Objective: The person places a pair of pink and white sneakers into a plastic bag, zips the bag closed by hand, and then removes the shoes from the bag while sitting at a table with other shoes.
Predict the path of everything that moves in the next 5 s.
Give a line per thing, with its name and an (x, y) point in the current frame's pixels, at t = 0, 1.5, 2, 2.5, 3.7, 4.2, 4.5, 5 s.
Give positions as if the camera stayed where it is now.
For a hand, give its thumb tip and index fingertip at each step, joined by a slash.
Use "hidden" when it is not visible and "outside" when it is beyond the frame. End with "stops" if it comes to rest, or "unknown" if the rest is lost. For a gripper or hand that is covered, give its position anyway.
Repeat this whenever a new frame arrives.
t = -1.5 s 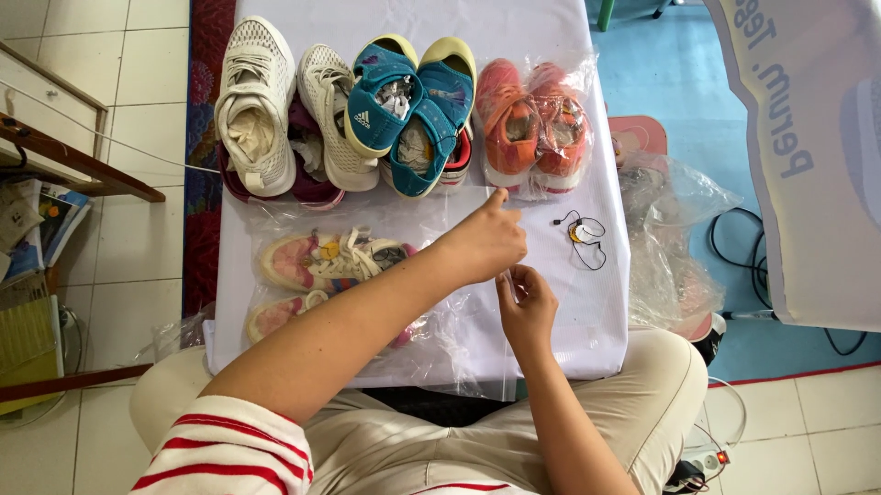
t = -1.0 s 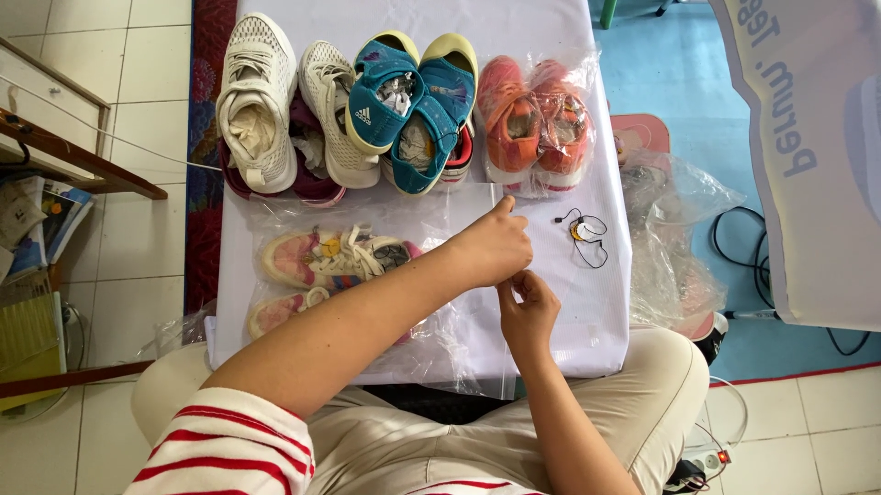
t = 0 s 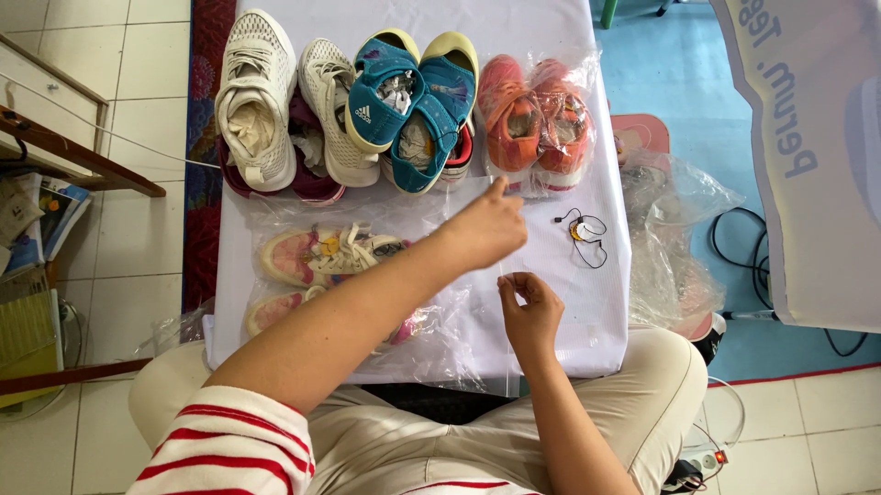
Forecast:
clear plastic zip bag: (392, 289) (397, 287) (395, 286) (394, 288) (392, 288) (400, 291) (417, 292) (418, 290)
pair of pink and white sneakers: (336, 283) (336, 283) (346, 288) (345, 289) (344, 290) (352, 291) (371, 294) (372, 292)
left hand: (505, 231)/(505, 240) (265, 323)/(231, 293) (299, 308)/(266, 291) (296, 308)/(266, 293) (296, 309)/(268, 294) (307, 314)/(276, 297) (307, 317)/(277, 289) (300, 318)/(296, 325)
right hand: (504, 279)/(506, 284) (513, 275)/(513, 282) (510, 281)/(510, 284) (510, 281)/(510, 286) (510, 281)/(510, 286) (519, 277)/(515, 281) (546, 269)/(546, 270) (537, 284)/(542, 285)

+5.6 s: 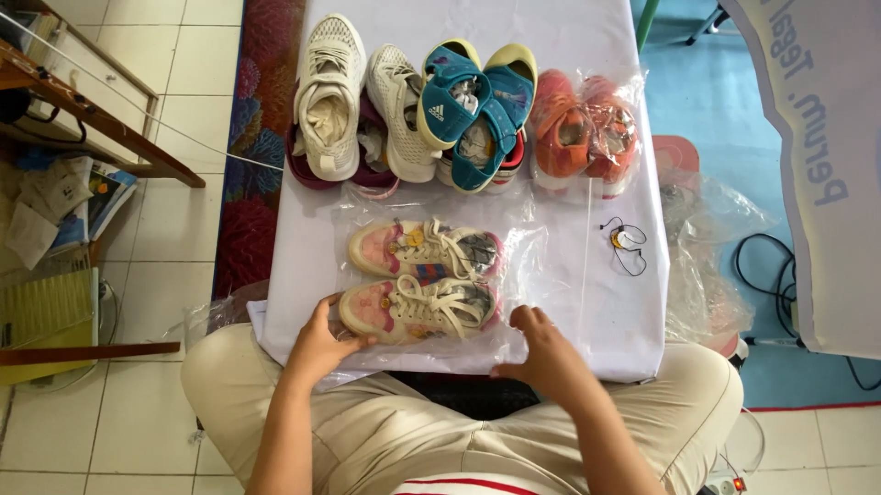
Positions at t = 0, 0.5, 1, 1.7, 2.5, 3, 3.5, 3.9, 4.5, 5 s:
left hand: (377, 337)/(341, 296) (378, 338)/(341, 299) (364, 340)/(346, 294) (461, 358)/(464, 335) (452, 343)/(460, 342) (488, 377)/(469, 367) (440, 252)/(429, 217) (422, 254)/(407, 213) (329, 268)/(332, 257) (345, 269)/(347, 264)
right hand: (491, 377)/(509, 330) (488, 332)/(501, 325) (511, 323)/(495, 315) (563, 302)/(582, 293) (572, 296)/(576, 309) (591, 296)/(583, 304) (481, 281)/(494, 223) (500, 264)/(512, 224) (625, 282)/(618, 278) (585, 286)/(583, 287)

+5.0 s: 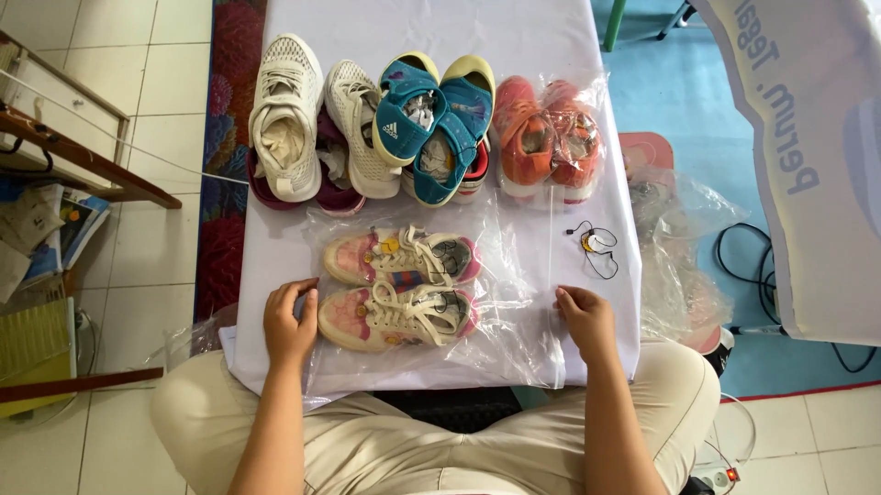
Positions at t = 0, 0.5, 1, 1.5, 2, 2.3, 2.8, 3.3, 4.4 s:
clear plastic zip bag: (435, 293) (432, 294) (416, 293) (419, 294) (419, 293) (415, 294) (413, 293) (421, 295) (439, 291)
left hand: (313, 290)/(316, 283) (312, 290)/(316, 285) (507, 308)/(505, 310) (520, 303)/(514, 305) (516, 310)/(509, 313) (512, 304)/(504, 313) (509, 302)/(501, 309) (515, 302)/(514, 307) (417, 268)/(414, 257)
right hand: (558, 291)/(558, 292) (549, 302)/(552, 305) (514, 306)/(523, 309) (524, 310)/(526, 312) (521, 307)/(522, 308) (523, 305)/(517, 309) (519, 303)/(514, 307) (526, 307)/(524, 307) (600, 285)/(602, 282)

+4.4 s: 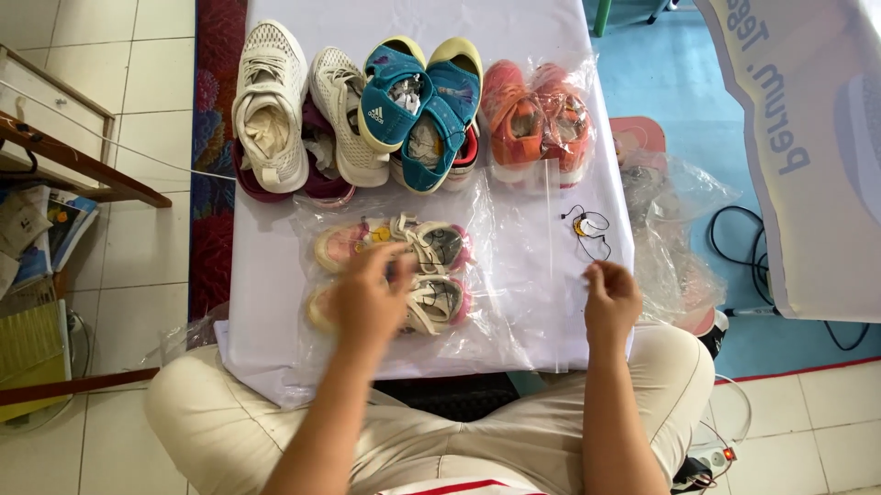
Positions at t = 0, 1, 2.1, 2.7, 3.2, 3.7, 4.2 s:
left hand: (409, 255)/(406, 244) (369, 295)/(345, 260) (346, 289)/(338, 269) (395, 276)/(394, 260) (551, 250)/(555, 262) (549, 250)/(546, 262) (549, 245)/(546, 255)
right hand: (594, 268)/(596, 265) (539, 269)/(542, 242) (549, 271)/(553, 270) (550, 273)/(550, 275) (551, 279)/(555, 282) stops

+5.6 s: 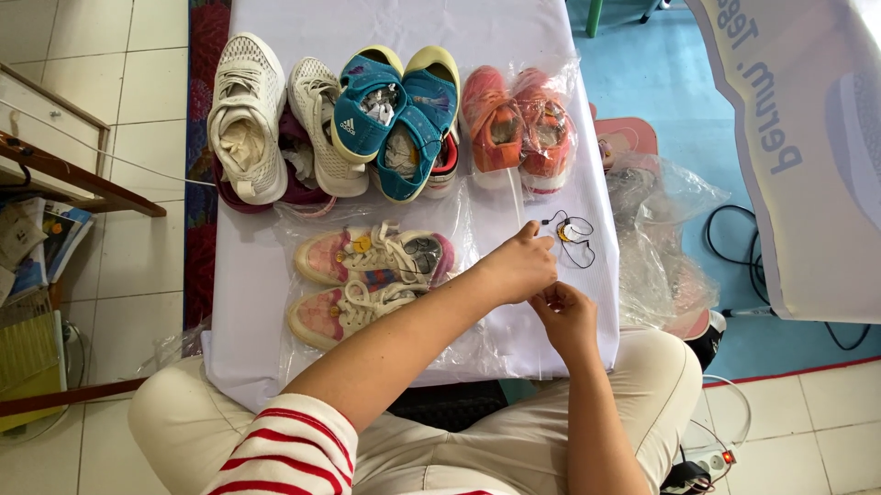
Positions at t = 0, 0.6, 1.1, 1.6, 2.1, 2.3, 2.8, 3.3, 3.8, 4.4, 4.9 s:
left hand: (532, 270)/(535, 279) (531, 266)/(535, 276) (534, 277)/(536, 286) (536, 272)/(540, 281) (524, 247)/(527, 256) (524, 252)/(527, 261) (527, 236)/(531, 245) (504, 268)/(528, 234) (288, 315)/(269, 298) (313, 317)/(301, 315) (304, 318)/(300, 318)
right hand: (533, 299)/(542, 304) (531, 302)/(541, 306) (535, 305)/(543, 310) (537, 310)/(552, 323) (528, 293)/(539, 284) (529, 283)/(535, 286) (530, 280)/(535, 285) (536, 279)/(537, 284) (532, 280)/(537, 292) stops

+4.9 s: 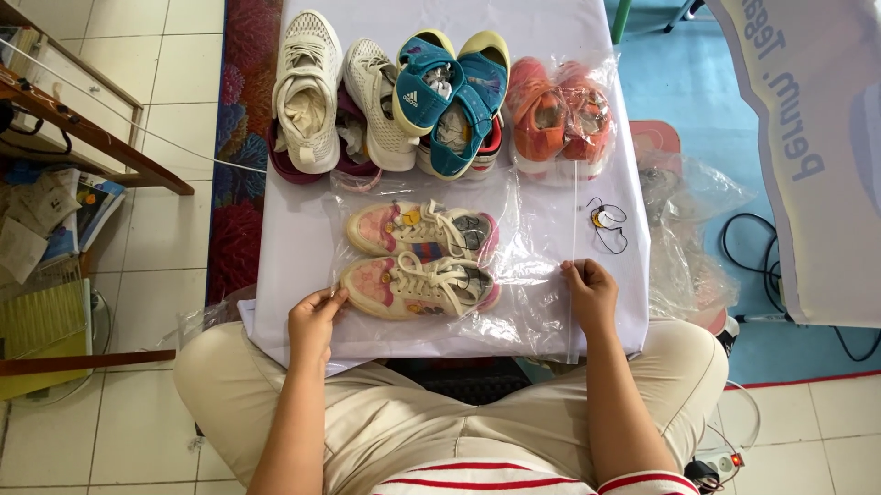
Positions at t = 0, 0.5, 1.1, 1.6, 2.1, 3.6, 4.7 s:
clear plastic zip bag: (454, 267) (455, 265) (456, 265) (455, 264) (455, 264) (442, 266) (434, 287)
pair of pink and white sneakers: (421, 261) (424, 261) (425, 260) (426, 261) (426, 261) (425, 263) (412, 282)
left hand: (346, 287)/(341, 287) (347, 239)/(338, 243) (343, 227)/(345, 237) (344, 235)/(333, 228) (348, 297)/(322, 286) (446, 319)/(448, 315) (451, 343)/(453, 323)
right hand: (567, 263)/(564, 276) (567, 248)/(565, 261) (572, 258)/(568, 268) (568, 260)/(566, 270) (580, 264)/(597, 249) (463, 209)/(474, 181) (468, 280)/(469, 253)

